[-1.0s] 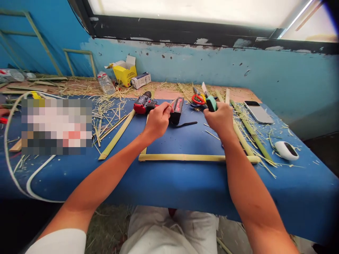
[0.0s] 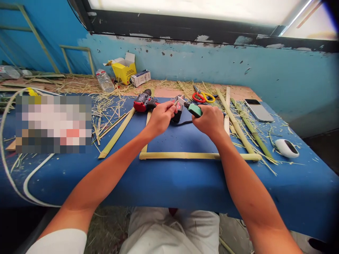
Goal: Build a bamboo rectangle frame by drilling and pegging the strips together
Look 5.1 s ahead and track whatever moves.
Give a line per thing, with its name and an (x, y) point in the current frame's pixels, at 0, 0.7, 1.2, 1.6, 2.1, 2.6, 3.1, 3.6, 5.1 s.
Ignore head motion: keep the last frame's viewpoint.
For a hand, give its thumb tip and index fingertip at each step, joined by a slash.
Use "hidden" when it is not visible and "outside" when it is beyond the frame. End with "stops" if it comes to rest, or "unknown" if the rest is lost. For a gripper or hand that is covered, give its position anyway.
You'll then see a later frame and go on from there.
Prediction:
green-handled utility knife: (193, 109) (197, 107) (189, 113) (195, 106) (199, 106) (194, 110) (202, 104) (190, 113) (199, 105)
right hand: (195, 116)/(195, 116) (195, 115)/(197, 117) (190, 120)/(191, 121) (200, 114)/(200, 114) (197, 113)/(199, 117) (193, 118)/(194, 118) (200, 112)/(202, 114) (190, 119)/(191, 121) (198, 113)/(199, 115)

